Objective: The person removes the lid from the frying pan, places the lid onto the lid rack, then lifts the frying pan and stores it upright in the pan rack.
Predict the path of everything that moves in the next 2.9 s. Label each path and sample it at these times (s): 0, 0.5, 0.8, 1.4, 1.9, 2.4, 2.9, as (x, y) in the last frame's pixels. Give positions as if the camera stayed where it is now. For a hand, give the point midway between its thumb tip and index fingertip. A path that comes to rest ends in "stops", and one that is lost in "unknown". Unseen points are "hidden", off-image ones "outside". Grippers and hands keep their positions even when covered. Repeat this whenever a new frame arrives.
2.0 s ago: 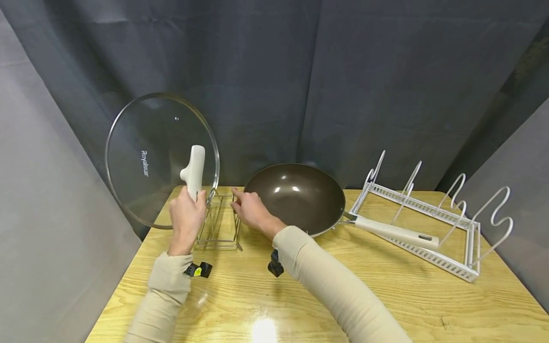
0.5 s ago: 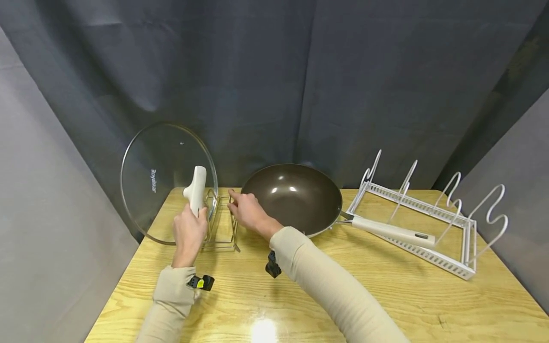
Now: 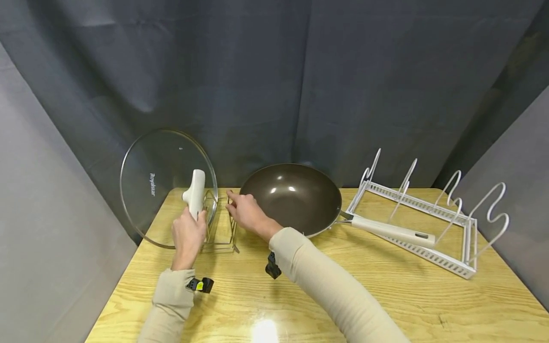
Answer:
left hand: (209, 212) (208, 211) (209, 209) (210, 208) (209, 208) (207, 208) (202, 197)
right hand: (236, 196) (235, 195) (236, 195) (236, 195) (236, 195) (237, 196) (259, 203)

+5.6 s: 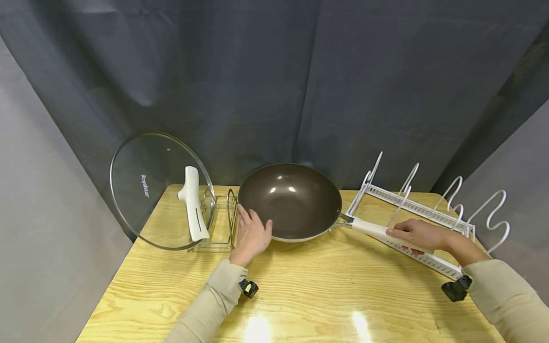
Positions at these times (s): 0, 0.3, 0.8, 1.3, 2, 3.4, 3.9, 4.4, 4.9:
left hand: (269, 213) (268, 211) (267, 208) (265, 204) (264, 199) (274, 207) (273, 205) (274, 205) (318, 233)
right hand: (395, 236) (395, 238) (392, 243) (389, 248) (386, 255) (382, 259) (377, 265) (376, 269) (374, 270)

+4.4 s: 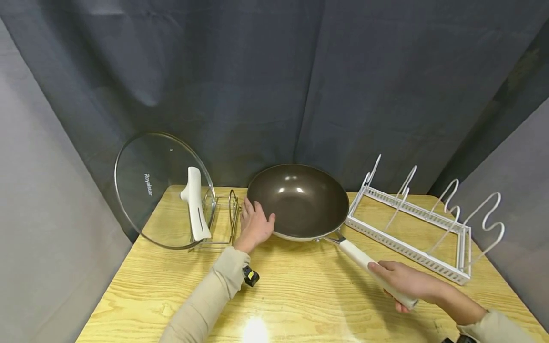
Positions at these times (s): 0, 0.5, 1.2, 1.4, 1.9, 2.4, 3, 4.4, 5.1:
left hand: (275, 205) (319, 233) (356, 250) (359, 245) (360, 238) (359, 238) (356, 241) (347, 246) (343, 247)
right hand: (376, 269) (374, 269) (376, 271) (374, 270) (373, 271) (373, 271) (365, 274) (344, 281) (338, 284)

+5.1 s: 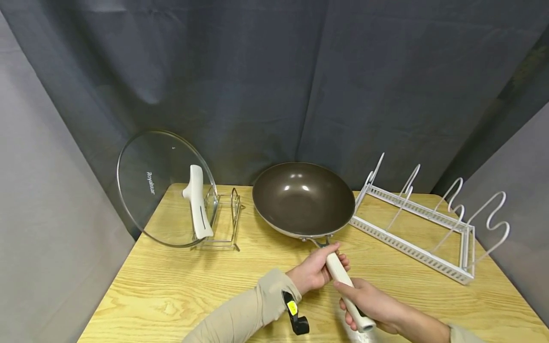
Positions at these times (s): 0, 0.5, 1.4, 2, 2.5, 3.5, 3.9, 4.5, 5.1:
dark frying pan with white handle: (304, 200) (304, 200) (304, 200) (305, 200) (304, 199) (305, 200) (304, 200) (303, 200) (299, 178)
left hand: (345, 246) (345, 248) (339, 249) (336, 250) (335, 249) (328, 250) (328, 250) (330, 253) (330, 239)
right hand: (341, 284) (337, 284) (328, 289) (321, 289) (320, 287) (308, 283) (308, 286) (315, 295) (315, 290)

